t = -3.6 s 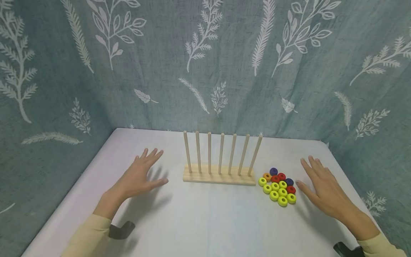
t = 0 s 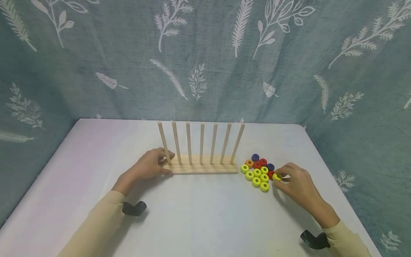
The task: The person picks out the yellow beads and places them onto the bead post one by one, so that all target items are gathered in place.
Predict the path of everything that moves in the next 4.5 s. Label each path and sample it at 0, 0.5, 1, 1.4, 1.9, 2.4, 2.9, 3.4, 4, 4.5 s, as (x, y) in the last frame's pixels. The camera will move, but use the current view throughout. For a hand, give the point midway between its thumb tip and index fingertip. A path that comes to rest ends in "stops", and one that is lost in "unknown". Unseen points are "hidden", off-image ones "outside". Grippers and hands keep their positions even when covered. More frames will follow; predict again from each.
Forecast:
yellow bead: (277, 177) (274, 165) (268, 157) (262, 152) (250, 144) (237, 139) (221, 137) (209, 130) (193, 124) (178, 120)
right hand: (269, 178) (266, 167) (260, 161) (254, 155) (241, 149) (228, 144) (212, 140) (197, 134) (180, 129) (165, 124)

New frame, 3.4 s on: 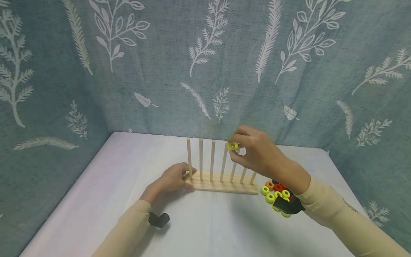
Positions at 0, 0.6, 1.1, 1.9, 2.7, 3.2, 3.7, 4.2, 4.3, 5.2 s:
yellow bead: (232, 146) (218, 139) (205, 135) (190, 135) (188, 143) (191, 176) stops
right hand: (224, 149) (209, 143) (196, 138) (181, 138) (180, 140) (187, 135) (216, 128) (253, 135) (262, 140) (287, 190)

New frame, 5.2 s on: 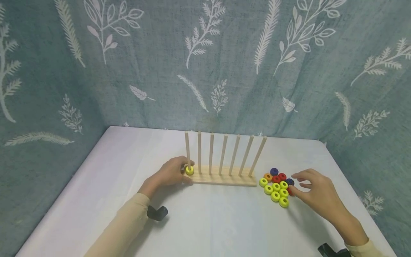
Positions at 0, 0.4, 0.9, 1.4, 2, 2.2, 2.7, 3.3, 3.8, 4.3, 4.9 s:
yellow bead: (284, 202) (284, 202) (284, 201) (284, 202) (285, 201) (286, 195) (284, 179) (271, 162) (252, 149) (241, 135) (224, 126)
right hand: (285, 182) (278, 196) (274, 201) (273, 202) (276, 201) (277, 196) (275, 181) (262, 165) (243, 152) (231, 139) (214, 130)

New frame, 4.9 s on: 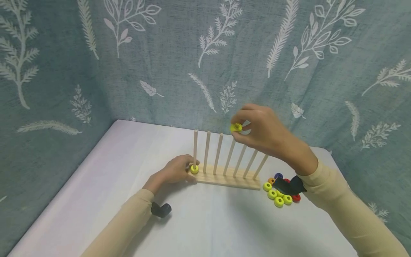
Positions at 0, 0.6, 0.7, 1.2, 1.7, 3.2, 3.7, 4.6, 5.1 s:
yellow bead: (236, 128) (213, 125) (211, 125) (199, 128) (196, 130) (195, 166) stops
right hand: (228, 131) (205, 128) (202, 128) (190, 131) (188, 132) (251, 125) (285, 153) (280, 189) (275, 196)

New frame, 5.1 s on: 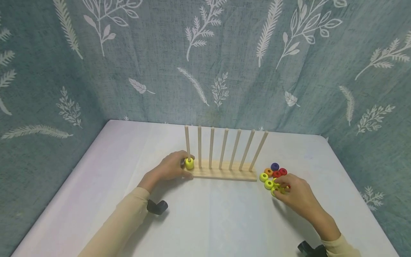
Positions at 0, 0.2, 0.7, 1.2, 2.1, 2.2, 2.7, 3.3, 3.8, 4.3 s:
yellow bead: (275, 191) (275, 191) (275, 189) (275, 190) (276, 191) (277, 191) (280, 187) (287, 173) (287, 148) (275, 132)
right hand: (268, 187) (268, 190) (266, 189) (265, 189) (268, 191) (268, 191) (271, 186) (276, 174) (276, 150) (262, 135)

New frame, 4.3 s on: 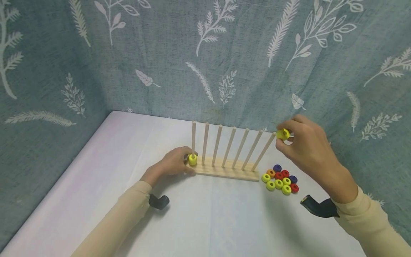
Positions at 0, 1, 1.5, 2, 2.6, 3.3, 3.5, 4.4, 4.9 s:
yellow bead: (283, 134) (236, 113) (215, 112) (201, 117) (198, 121) (193, 154) stops
right hand: (272, 137) (224, 117) (202, 115) (188, 120) (184, 124) (186, 125) (191, 123) (255, 120) (286, 144)

